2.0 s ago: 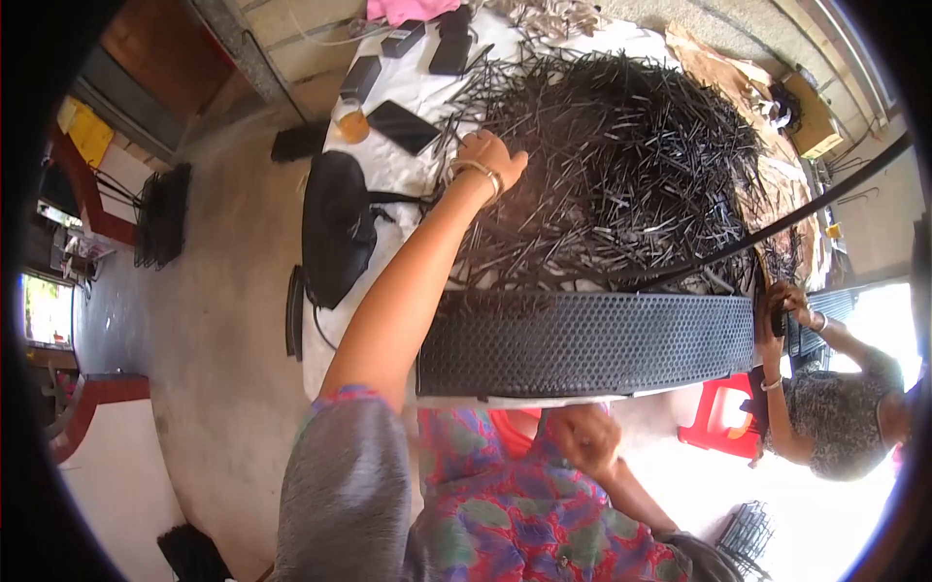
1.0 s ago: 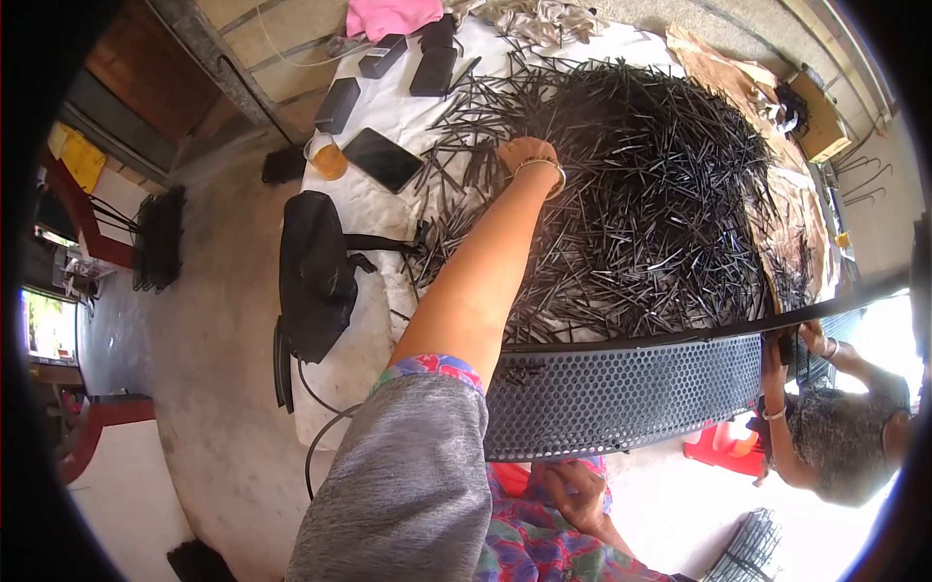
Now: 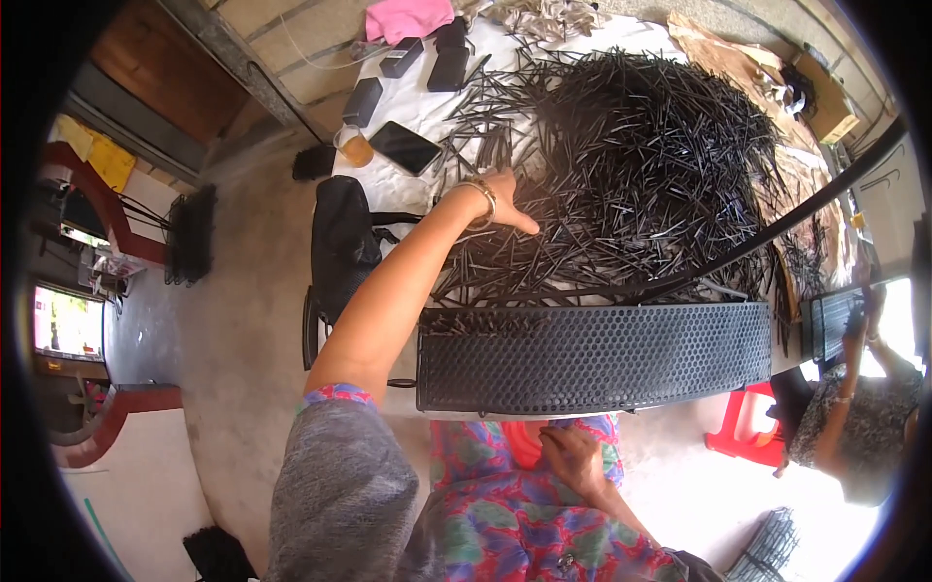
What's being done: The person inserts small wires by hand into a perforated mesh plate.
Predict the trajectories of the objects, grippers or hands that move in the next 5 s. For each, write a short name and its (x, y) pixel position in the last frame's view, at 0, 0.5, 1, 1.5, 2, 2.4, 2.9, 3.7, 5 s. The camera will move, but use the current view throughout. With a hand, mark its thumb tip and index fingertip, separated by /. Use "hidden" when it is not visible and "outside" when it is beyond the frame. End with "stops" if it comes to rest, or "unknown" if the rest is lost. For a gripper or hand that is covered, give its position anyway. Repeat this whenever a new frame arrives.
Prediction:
left hand: (530, 234)/(508, 172) (567, 255)/(534, 205) (525, 233)/(522, 196) (529, 222)/(527, 202) (529, 200)/(525, 184) (516, 172)/(517, 172) (535, 166)/(521, 153) (526, 149)/(524, 154) (517, 148)/(514, 162)
right hand: (545, 441)/(546, 433) (546, 438)/(547, 430) (543, 435)/(544, 426) (537, 436)/(538, 427) (534, 437)/(535, 430) (537, 436)/(541, 430) (537, 434)/(538, 427) (538, 435)/(538, 428) (572, 307)/(578, 279)

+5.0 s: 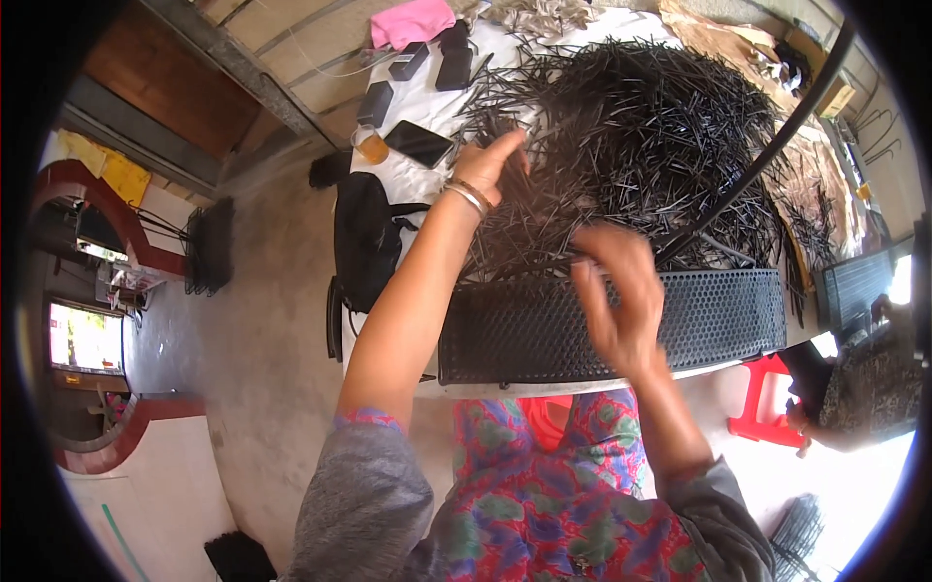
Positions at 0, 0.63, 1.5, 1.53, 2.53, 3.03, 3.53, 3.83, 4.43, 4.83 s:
bundle of short black wires: (495, 140) (507, 147) (530, 144) (526, 146) (491, 392) (523, 426) (542, 409) (547, 406) (541, 404) (550, 394)
left hand: (521, 132)/(519, 145) (514, 118)/(507, 123) (504, 129)/(521, 120) (506, 133)/(522, 123) (507, 406)/(521, 381) (543, 437)/(542, 435) (559, 415)/(561, 421) (561, 410)/(564, 417) (558, 409)/(562, 407) (564, 403)/(566, 405)
right hand: (579, 265)/(582, 236) (558, 155)/(538, 158) (559, 146)/(534, 132) (557, 147)/(532, 134) (509, 306)/(499, 302) (556, 370)/(551, 366) (613, 282)/(607, 269) (574, 272)/(572, 258) (551, 299)/(552, 285) (582, 324)/(583, 324)

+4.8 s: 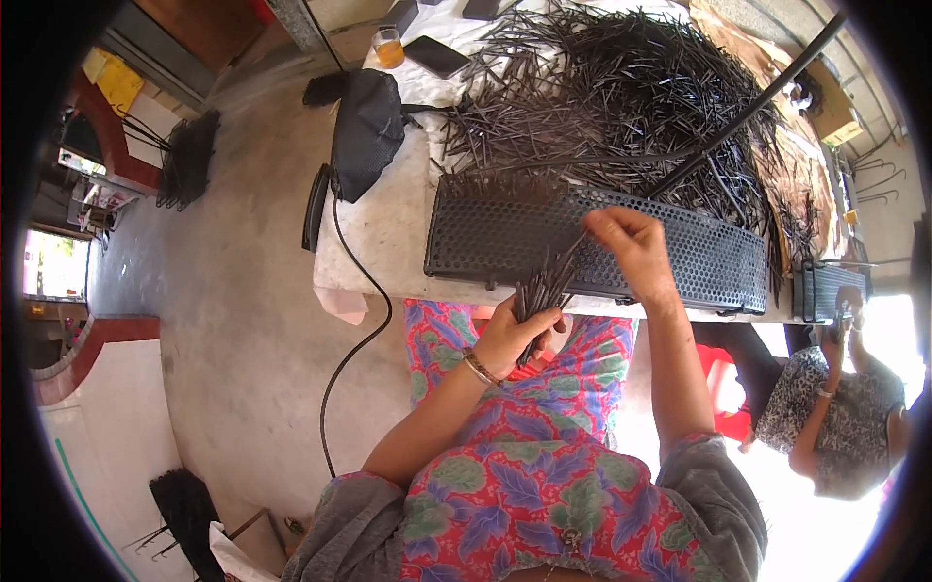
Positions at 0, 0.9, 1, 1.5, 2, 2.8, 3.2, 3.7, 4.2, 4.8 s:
short black wire: (574, 247) (568, 180) hidden hidden hidden hidden hidden hidden hidden hidden
short black wire: hidden hidden hidden hidden hidden hidden hidden hidden (580, 242) (578, 182)
right hand: (586, 224)/(584, 231) (571, 193)/(578, 184) (573, 213)/(580, 209) (578, 246)/(572, 251) (584, 250)/(580, 249) (611, 172)/(612, 163) (590, 182)/(592, 173) (586, 189)/(588, 182) (593, 221)/(591, 216) (597, 185)/(600, 181)

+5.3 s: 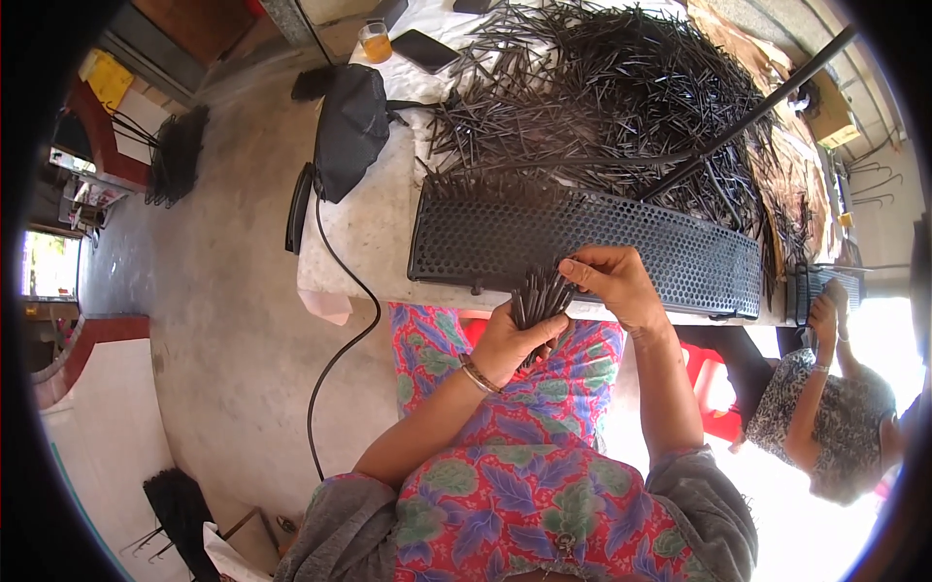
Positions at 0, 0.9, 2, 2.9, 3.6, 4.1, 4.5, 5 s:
bundle of short black wires: (537, 308) (530, 311) (523, 308) (517, 306) stops
left hand: (560, 319)/(561, 314) (549, 321)/(555, 317) (544, 316)/(550, 308) (539, 308)/(547, 305) (537, 310)/(545, 307) (539, 309)/(548, 308) (537, 309)/(547, 304) (539, 317)/(546, 307)
right hand: (567, 262)/(565, 270) (595, 179)/(594, 175) (586, 202)/(590, 193) (592, 179)/(592, 175) (565, 185)/(566, 175) (584, 178)/(586, 162) (586, 182)/(584, 163) (570, 194)/(562, 172)

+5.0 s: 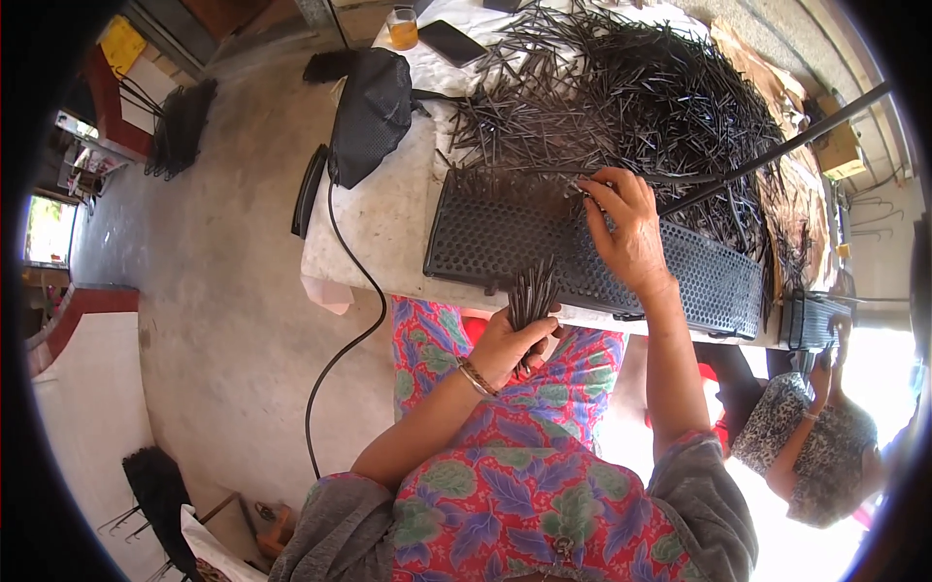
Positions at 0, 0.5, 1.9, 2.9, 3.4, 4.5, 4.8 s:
bundle of short black wires: (529, 307) (530, 304) (529, 301) (517, 300) (490, 287) (450, 290) (453, 287)
left hand: (551, 322)/(557, 313) (552, 325)/(558, 314) (547, 314)/(555, 313) (533, 310)/(543, 312) (510, 294)/(523, 293) (470, 292)/(483, 290) (470, 291)/(483, 289)
right hand: (594, 203)/(589, 181) (588, 205)/(580, 188) (588, 202)/(588, 190) (589, 203)/(586, 193) (527, 265)/(528, 264) (486, 165)/(489, 159) (471, 187)/(475, 179)

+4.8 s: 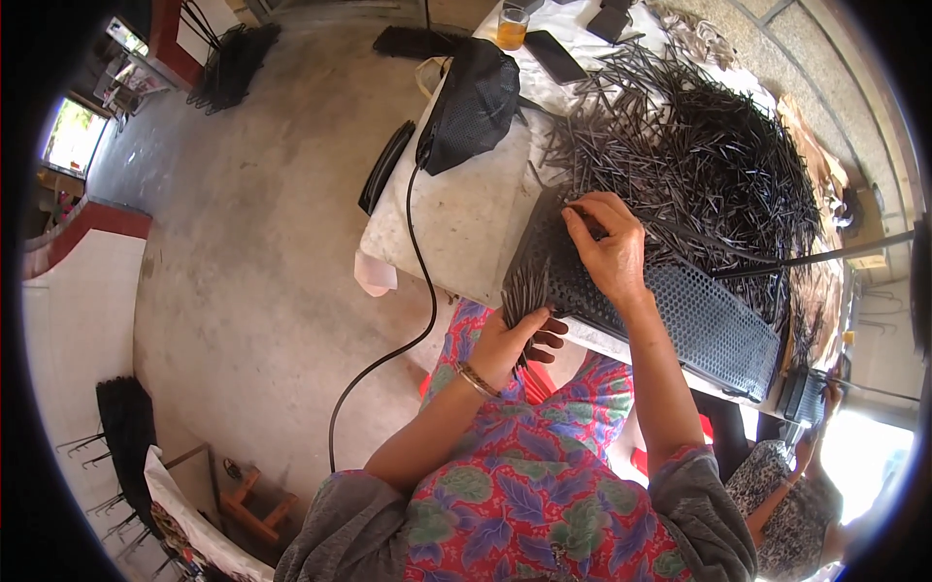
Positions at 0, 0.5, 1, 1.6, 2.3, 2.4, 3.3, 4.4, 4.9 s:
bundle of short black wires: (524, 301) (523, 300) (529, 302) (524, 306) (526, 304) (526, 304) (529, 306) (537, 307) (547, 306)
short black wire: hidden hidden (567, 282) (596, 202) (596, 207) (594, 210) hidden hidden hidden
left hand: (542, 310)/(551, 309) (543, 307)/(551, 306) (547, 309)/(558, 310) (543, 310)/(549, 313) (543, 312)/(553, 312) (543, 312)/(553, 312) (546, 313)/(555, 313) (552, 315)/(562, 316) (564, 316)/(573, 310)
right hand: (572, 212)/(576, 205) (579, 218)/(581, 207) (581, 250)/(576, 254) (610, 203)/(611, 197) (612, 206)/(608, 198) (609, 208)/(606, 200) (584, 213)/(585, 201) (582, 220)/(584, 204) (587, 271)/(583, 273)

